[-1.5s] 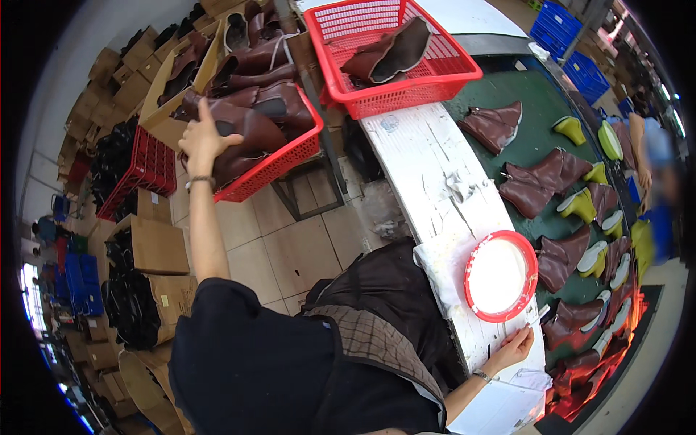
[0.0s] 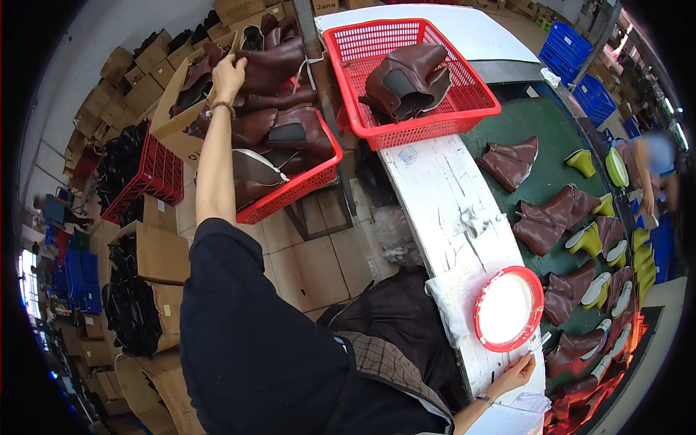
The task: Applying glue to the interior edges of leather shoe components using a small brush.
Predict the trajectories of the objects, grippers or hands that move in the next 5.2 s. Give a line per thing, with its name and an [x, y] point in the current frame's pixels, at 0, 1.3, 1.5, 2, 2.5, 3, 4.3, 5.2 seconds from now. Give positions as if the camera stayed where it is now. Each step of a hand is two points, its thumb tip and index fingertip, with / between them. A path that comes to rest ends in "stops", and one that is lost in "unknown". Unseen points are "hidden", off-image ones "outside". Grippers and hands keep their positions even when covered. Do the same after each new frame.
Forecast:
white and purple glue toothbrush: [539, 345] [541, 344] [541, 343] [542, 342] [540, 344] [532, 351] [512, 324] [536, 320]
brown leather boot upper with zipper: [257, 176] [257, 176] [257, 176] [233, 163] [372, 155] [458, 200] [475, 254] [489, 224]
brown leather boot upper with elastic panel: [272, 65] [357, 65] [357, 65] [357, 65] [357, 65] hidden hidden hidden
left hand: [245, 58]/[237, 57] [336, 59]/[348, 47] [233, 97]/[243, 86] [197, 159]/[200, 149] [337, 143]/[354, 137] [444, 217]/[453, 197] [516, 263]/[519, 252] [463, 281]/[502, 218]
right hand: [530, 355]/[528, 352] [531, 354]/[527, 352] [533, 352]/[529, 349] [532, 352]/[530, 349] [529, 354]/[527, 351] [529, 355]/[533, 350] [511, 335]/[518, 331] [530, 334]/[537, 329]

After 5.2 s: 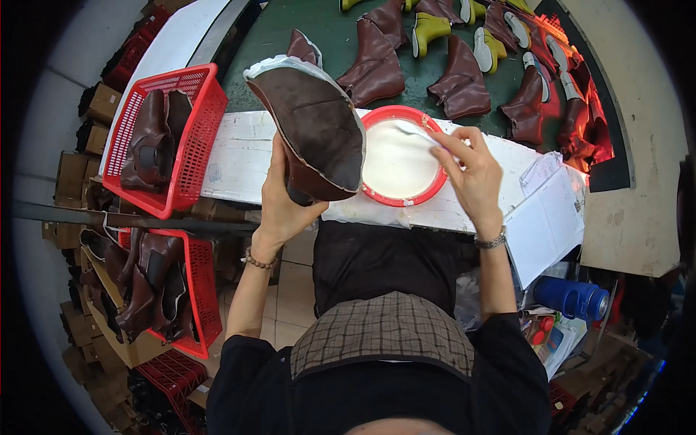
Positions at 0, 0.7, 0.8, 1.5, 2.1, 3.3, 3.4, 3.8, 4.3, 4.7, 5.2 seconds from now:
white and purple glue toothbrush: [426, 136] [438, 121] [439, 133] [420, 199] [437, 161] [409, 155] [397, 154] [440, 176] [480, 130] [479, 140] [483, 132]
brown leather boot upper with zipper: [310, 130] [384, 159] [368, 140] [267, 123] [328, 125] [367, 230] [371, 233] [321, 180] [316, 37] outside [325, 9]
left hand: [328, 196]/[277, 132] [351, 240]/[361, 163] [352, 228]/[341, 147] [336, 168]/[305, 135] [308, 182]/[283, 110] [287, 241]/[324, 170] [299, 231]/[335, 166] [255, 222]/[289, 166] [285, 62]/[298, 55] [303, 4]/[307, 6] [226, 50]/[221, 32]
right hand: [436, 151]/[439, 139] [459, 135]/[459, 122] [457, 144]/[461, 130] [431, 208]/[436, 190] [451, 162]/[448, 154] [435, 154]/[428, 142] [423, 152]/[414, 140] [446, 180]/[443, 169] [478, 143]/[476, 139] [478, 153]/[476, 150] [481, 146]/[478, 143]

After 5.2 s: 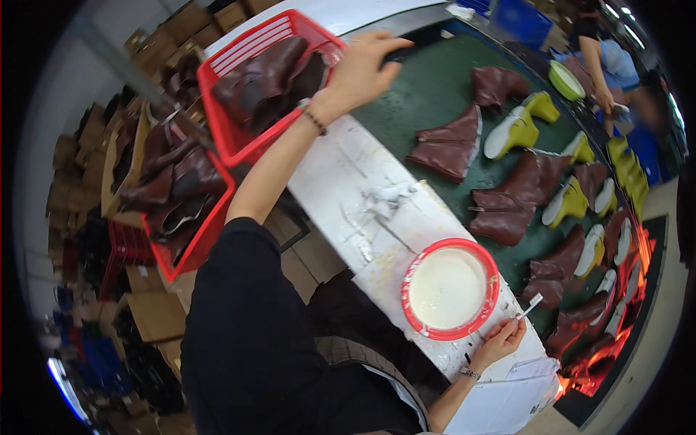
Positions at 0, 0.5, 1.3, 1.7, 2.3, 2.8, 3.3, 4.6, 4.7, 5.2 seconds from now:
white and purple glue toothbrush: [525, 310] [518, 305] [475, 331] [488, 314] [461, 326] [423, 322] [455, 312] [431, 357] [422, 354] [482, 325]
brown leather boot upper with elastic panel: [259, 78] [250, 73] [360, 203] [347, 295] [368, 320] [447, 248] [443, 241] [397, 180] [437, 199] [364, 270]
left hand: [398, 65]/[407, 43] [227, 84]/[228, 56] [382, 203]/[371, 148] [359, 282]/[400, 267] [372, 308]/[411, 282] [466, 230]/[472, 180] [392, 289]/[407, 208] [402, 242]/[384, 222] [403, 239]/[401, 218] [280, 266]/[350, 252]
right hand: [514, 319]/[515, 314] [512, 322]/[520, 312] [480, 344]/[484, 337] [492, 328]/[500, 319] [466, 337]/[475, 330] [393, 328]/[425, 320] [452, 326]/[465, 318] [435, 367]/[449, 364] [431, 364]/[443, 358] [483, 334]/[492, 327]

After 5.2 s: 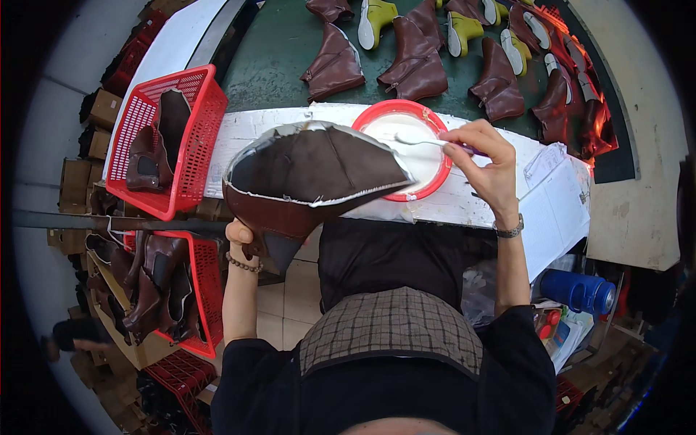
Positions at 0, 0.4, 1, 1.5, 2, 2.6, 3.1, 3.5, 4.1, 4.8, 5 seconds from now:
white and purple glue toothbrush: [437, 142] [436, 156] [391, 145] [434, 153] [478, 125] [480, 127] [473, 125] stops
brown leather boot upper with elastic panel: [304, 187] [316, 183] [360, 211] [330, 191] [280, 108] [280, 65] stops
brown leather boot upper: [144, 308] [144, 308] [144, 308] [144, 308] [144, 308] [144, 308] [149, 302] [89, 251] [104, 171] stops
brown leather boot upper with elastic panel and zipper: [164, 260] [164, 260] [164, 260] [164, 260] [164, 260] [164, 260] [164, 260] [164, 260] [164, 260] [114, 229] [131, 139]
left hand: [246, 243]/[289, 189] [254, 224]/[293, 162] [287, 232]/[308, 167] [277, 213]/[290, 152] [270, 137]/[248, 94] [254, 115]/[251, 100] [146, 319]/[138, 308] [108, 262]/[89, 256] [158, 228]/[158, 213] [113, 251]/[103, 245] [128, 158]/[116, 161]
right hand: [447, 149]/[447, 136] [447, 161]/[448, 150] [421, 137]/[417, 125] [442, 158]/[443, 145] [478, 146]/[474, 143] [480, 144]/[478, 140] [475, 142]/[473, 139] stops

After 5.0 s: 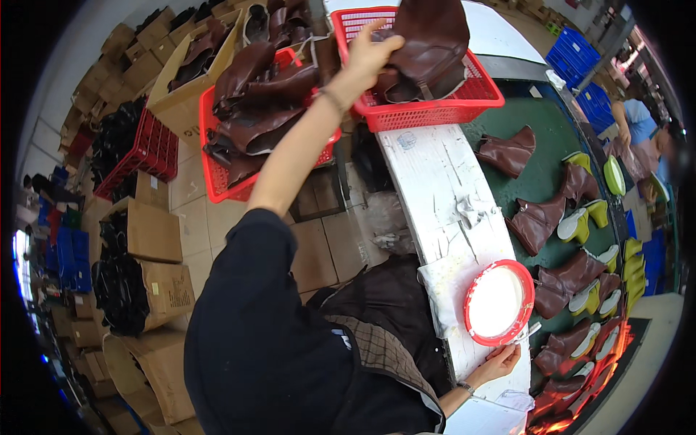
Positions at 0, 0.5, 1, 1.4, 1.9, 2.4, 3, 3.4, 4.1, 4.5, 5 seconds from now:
white and purple glue toothbrush: [525, 336] [526, 336] [524, 340] [514, 337] [505, 342] [517, 321] [502, 333] [504, 338] [527, 318] [492, 326] [503, 332]
brown leather boot upper with elastic panel and zipper: [430, 46] [422, 65] stops
brown leather boot upper with zipper: [261, 128] [261, 128] [281, 80] [448, 201] [461, 231] [472, 280] [475, 220] [466, 219] [516, 271] [535, 255] [487, 226]
left hand: [402, 43]/[385, 25] [309, 72]/[319, 64] [237, 100]/[239, 80] [420, 172]/[439, 165] [466, 222]/[474, 206] [489, 276]/[493, 265] [478, 217]/[488, 169] [415, 234]/[456, 195] [458, 293]/[509, 243] [494, 259]/[538, 241] [427, 224]/[455, 208]
right hand: [514, 344]/[514, 341] [516, 344]/[515, 342] [511, 351]/[510, 348] [513, 348]/[516, 343] [505, 351]/[510, 350] [515, 332]/[524, 329] [505, 343]/[508, 343] [503, 348]/[506, 347] [527, 329]/[536, 326] [493, 341]/[504, 337] [507, 340]/[509, 342]

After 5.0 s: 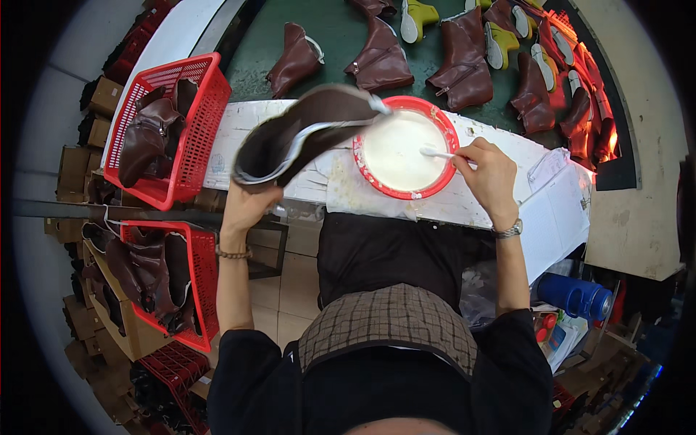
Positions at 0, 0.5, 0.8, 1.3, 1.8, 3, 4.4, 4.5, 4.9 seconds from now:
white and purple glue toothbrush: [446, 156] [432, 162] [411, 153] [382, 159] [486, 116] [486, 124] [490, 121] [490, 121] [483, 112]
brown leather boot upper with zipper: [299, 136] [300, 173] [336, 198] [380, 229] [311, 45] [307, 8] outside outside hidden
left hand: [275, 195]/[276, 158] [263, 225]/[266, 172] [290, 236]/[304, 175] [326, 249]/[349, 239] [286, 93]/[295, 91] [288, 22]/[268, 6] [308, 36]/[300, 26] [261, 33]/[265, 12] [151, 145]/[121, 155]
right hand: [458, 156]/[463, 154] [450, 165]/[451, 154] [435, 155]/[434, 146] [410, 156]/[405, 143] [486, 130]/[480, 132] [484, 138]/[479, 137] [486, 135]/[481, 134] [488, 135]/[484, 134] [482, 128]/[478, 129]

